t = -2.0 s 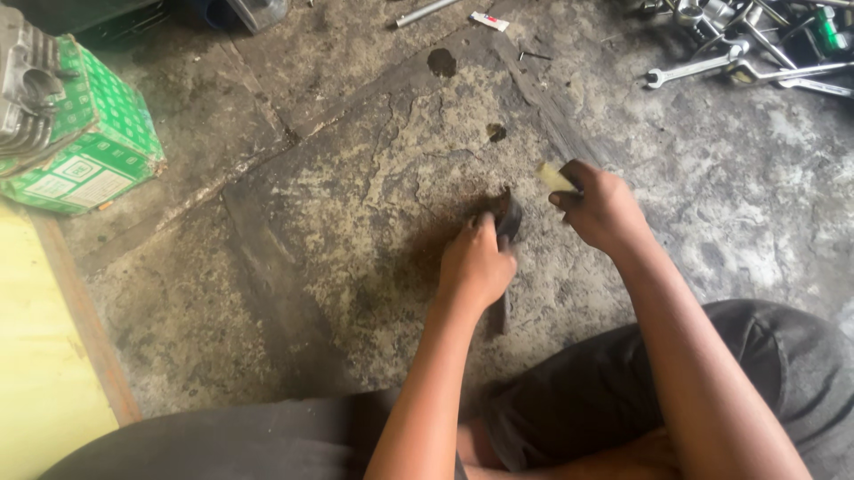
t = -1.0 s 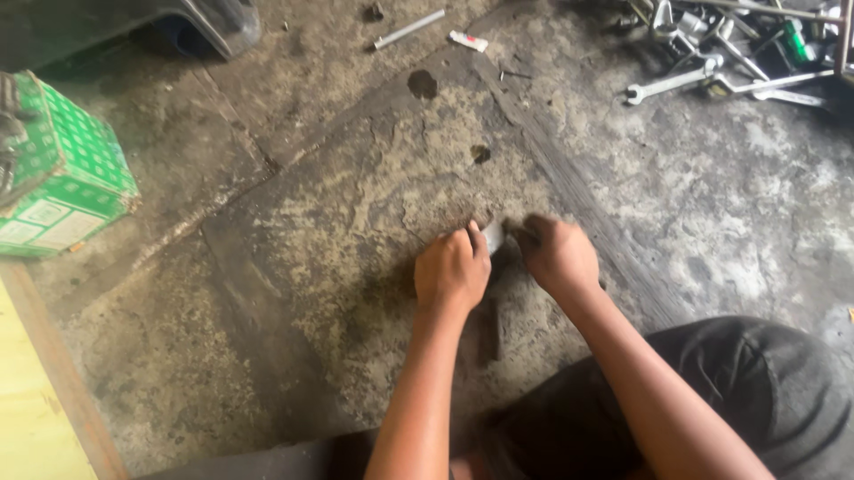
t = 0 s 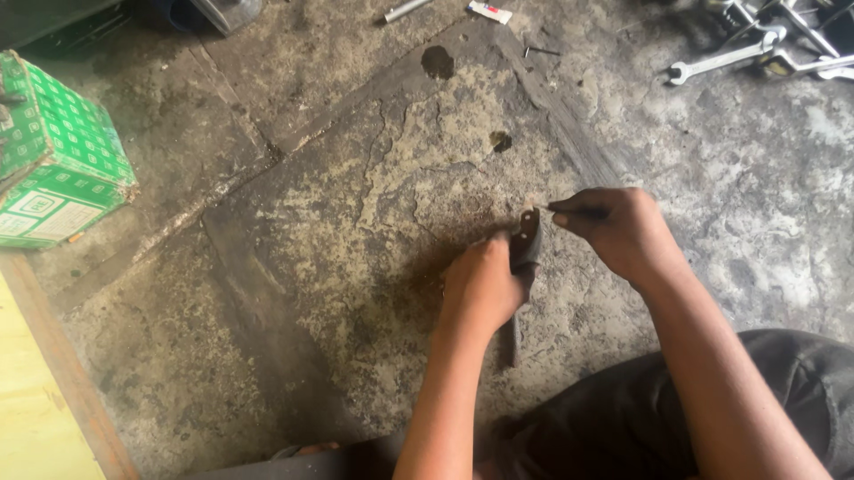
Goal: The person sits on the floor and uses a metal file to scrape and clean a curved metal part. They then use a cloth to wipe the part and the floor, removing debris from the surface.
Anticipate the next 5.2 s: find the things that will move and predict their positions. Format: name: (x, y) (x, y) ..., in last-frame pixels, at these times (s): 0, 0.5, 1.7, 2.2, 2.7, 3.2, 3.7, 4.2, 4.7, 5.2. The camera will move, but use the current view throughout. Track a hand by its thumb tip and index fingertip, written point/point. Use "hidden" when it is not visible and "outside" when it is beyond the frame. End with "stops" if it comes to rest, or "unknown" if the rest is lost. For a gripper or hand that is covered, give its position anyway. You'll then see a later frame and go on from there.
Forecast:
curved rusty brake shoe: (526, 243) (510, 231) (536, 227) (531, 233) (523, 248) (516, 249) (513, 246) (506, 231) (512, 238) (494, 224)
silver hacksaw blade: (560, 209) (521, 247) (603, 158) (574, 189) (556, 197) (540, 205) (525, 212) stops
left hand: (525, 267)/(514, 256) (515, 257)/(496, 232) (552, 241)/(518, 249) (535, 277)/(512, 258) (489, 291)/(493, 283) (500, 289)/(497, 280) (495, 287)/(491, 278) (488, 278)/(487, 270) (500, 273)/(496, 266) (491, 259)/(481, 253)
right hand: (560, 219)/(558, 206) (534, 259)/(536, 248) (616, 174)/(610, 165) (582, 188)/(592, 206) (660, 159)/(635, 202) (605, 193)/(592, 194) (535, 221)/(532, 248) (631, 160)/(614, 189) (569, 172)/(562, 194) (553, 205)/(547, 209)

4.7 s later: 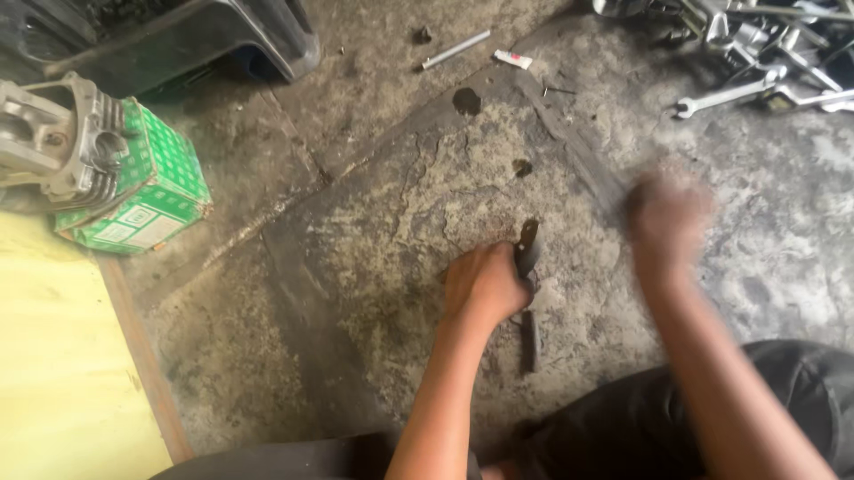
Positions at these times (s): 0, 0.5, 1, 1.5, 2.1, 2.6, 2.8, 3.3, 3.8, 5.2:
curved rusty brake shoe: (526, 251) (509, 237) (517, 238) (521, 239) (525, 235) (525, 231) (521, 235) (507, 278) (511, 262) (497, 237)
silver hacksaw blade: (537, 231) (535, 232) (630, 168) (593, 267) stops
dark metal file: (528, 341) (528, 341) (528, 341) (528, 341) (528, 341) (528, 341) (528, 341) (528, 341) (528, 341) (532, 277)
left hand: (514, 282)/(510, 276) (505, 268)/(497, 263) (508, 275)/(498, 264) (513, 271)/(504, 264) (478, 267)/(492, 241) (483, 262)/(494, 245) (492, 261)/(500, 259) (504, 285)/(489, 272) (495, 297)/(502, 264) (514, 289)/(512, 276)
right hand: (579, 191)/(573, 211) (565, 221)/(560, 225) (620, 173)/(615, 194) (553, 218)/(551, 214) (538, 223)/(538, 227) (599, 191)/(609, 176) (600, 177)/(611, 157) (622, 446)/(606, 430) outside (544, 299)/(528, 284)

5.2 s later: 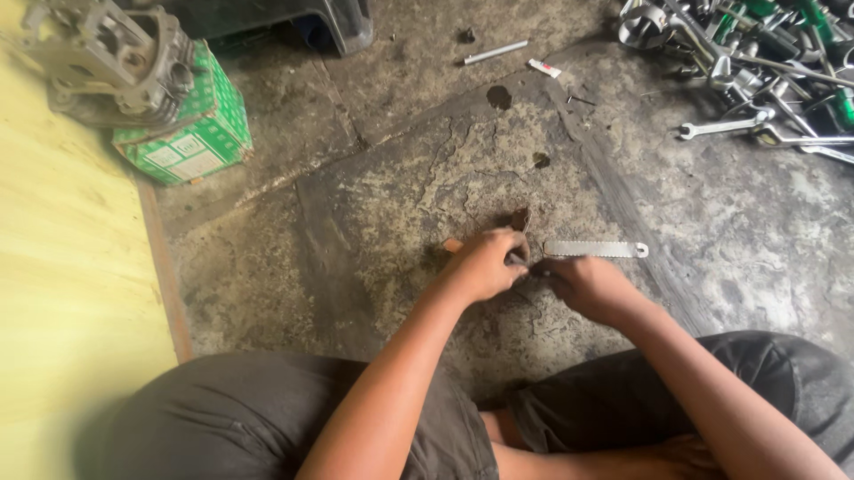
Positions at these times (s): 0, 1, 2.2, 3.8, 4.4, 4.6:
curved rusty brake shoe: (514, 224) (536, 271) (532, 279) (534, 270) (554, 240) (551, 240)
dark metal file: (536, 269) (579, 268) (562, 280) stops
left hand: (522, 270)/(522, 260) (502, 287)/(500, 268) (510, 301)/(503, 278) (530, 287)/(519, 263) (577, 260)/(569, 235) (575, 242)/(568, 239)
right hand: (546, 284)/(533, 271) (567, 286)/(580, 265) outside unknown

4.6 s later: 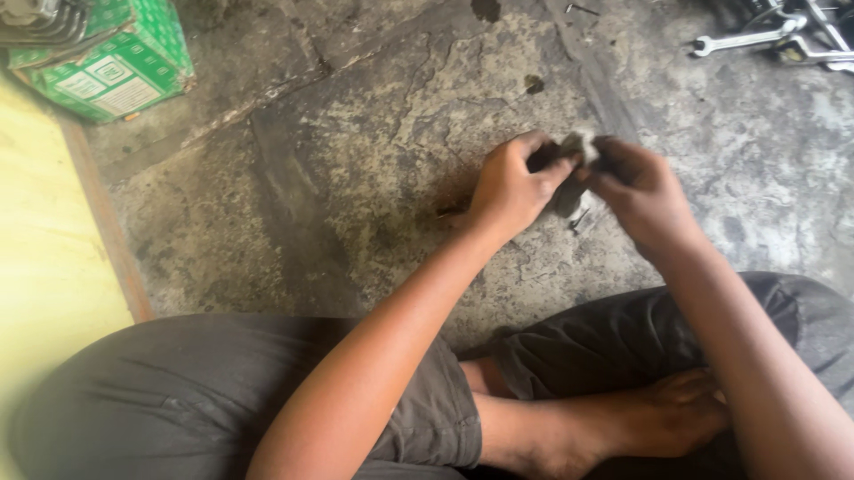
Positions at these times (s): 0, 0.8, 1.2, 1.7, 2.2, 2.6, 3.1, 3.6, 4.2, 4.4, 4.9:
curved rusty brake shoe: (539, 159) (513, 173) (561, 135) (599, 157) (569, 157) (580, 152) (570, 145) (602, 140) (563, 134) (569, 141) (580, 143)
grey cloth rag: (575, 173) (675, 174) (593, 166) (617, 170) (585, 188) (591, 166) (579, 191) (612, 154) (569, 193) (574, 185) (576, 191)
left hand: (568, 159)/(559, 157) (491, 208)/(479, 206) (546, 178)/(530, 155) (553, 233)/(560, 207) (547, 234)/(542, 213) (563, 240)/(557, 232) (551, 224)/(539, 193) (579, 228)/(571, 196) (538, 209)/(537, 208) (547, 221)/(544, 218) (551, 216)/(547, 217)
right hand: (585, 175)/(581, 150) (768, 136)/(783, 103) (599, 144)/(602, 116) (621, 135)/(645, 107) (579, 181)/(596, 100) (598, 139)/(609, 109) (574, 169)/(571, 128) (624, 136)/(612, 135) (575, 156)/(573, 137) (583, 147)/(568, 144) (581, 169)/(580, 134)

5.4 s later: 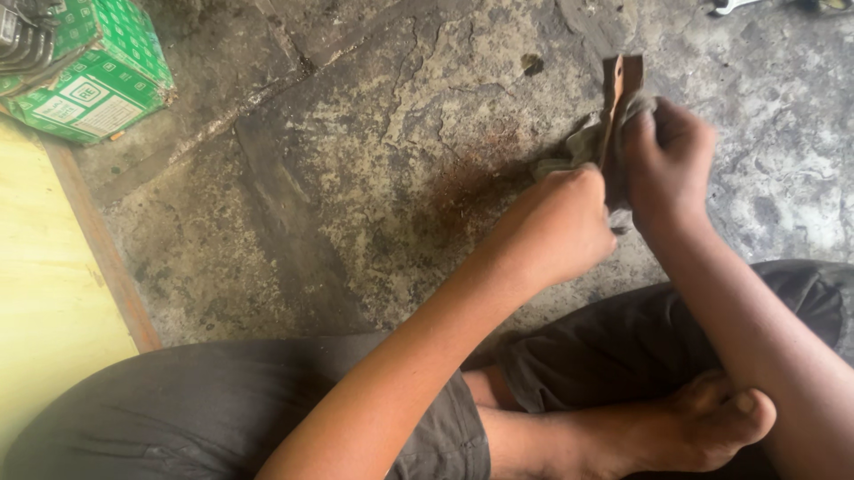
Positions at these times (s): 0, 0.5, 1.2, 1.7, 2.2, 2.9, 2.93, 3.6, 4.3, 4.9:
curved rusty brake shoe: (614, 127) (598, 113) (598, 89) (602, 82) (587, 99) (552, 71) (550, 71) (558, 93) (544, 110) (552, 116)
grey cloth rag: (617, 153) (602, 159) (619, 143) (582, 170) (581, 164) (574, 175) (579, 172) (583, 150) (571, 154) (570, 158)
left hand: (589, 229)/(583, 223) (551, 199)/(552, 182) (553, 176)/(552, 156) (559, 184)/(532, 98) (568, 197)/(542, 121) (547, 119)/(545, 105) (544, 118)/(537, 98) (533, 115)/(549, 111) (518, 112)/(542, 122) (523, 108)/(550, 123)
right hand: (636, 113)/(614, 124) (629, 129)/(607, 111) (661, 109)/(619, 106) (578, 155)/(560, 148) (585, 148)/(567, 170) (633, 120)/(577, 132) (646, 114)/(579, 128) (601, 159)/(613, 157) (557, 192)/(567, 188) (567, 196)/(569, 189)

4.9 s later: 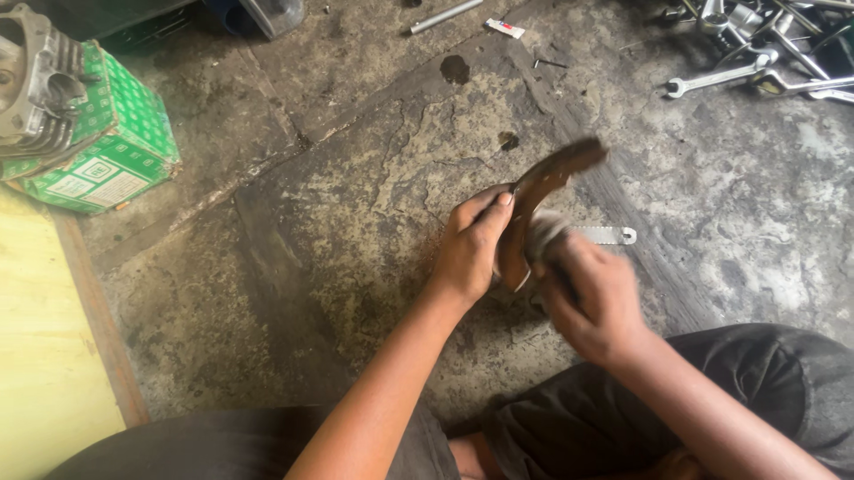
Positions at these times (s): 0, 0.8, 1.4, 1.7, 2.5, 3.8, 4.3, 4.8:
curved rusty brake shoe: (530, 200) (531, 202) (483, 213) (481, 203) (468, 248) (470, 233) (477, 220) (483, 218)
dark metal file: hidden hidden hidden hidden (560, 248) (517, 245) (494, 247) (492, 250)
grey cloth rag: (544, 243) (542, 289) (541, 277) (531, 291) (477, 371) stops
left hand: (503, 194)/(529, 205) (500, 201)/(526, 193) (470, 200)/(489, 207) (460, 200)/(484, 202) (465, 223)/(470, 241) (466, 221)/(446, 193) (453, 267)/(463, 227) (478, 281)/(473, 231)
right hand: (547, 272)/(549, 266) (546, 276)/(544, 270) (547, 276)/(541, 275) (539, 288)/(531, 271) (575, 260)/(575, 250) (541, 253)/(535, 242) (517, 253)/(517, 246) (513, 261)/(514, 251)

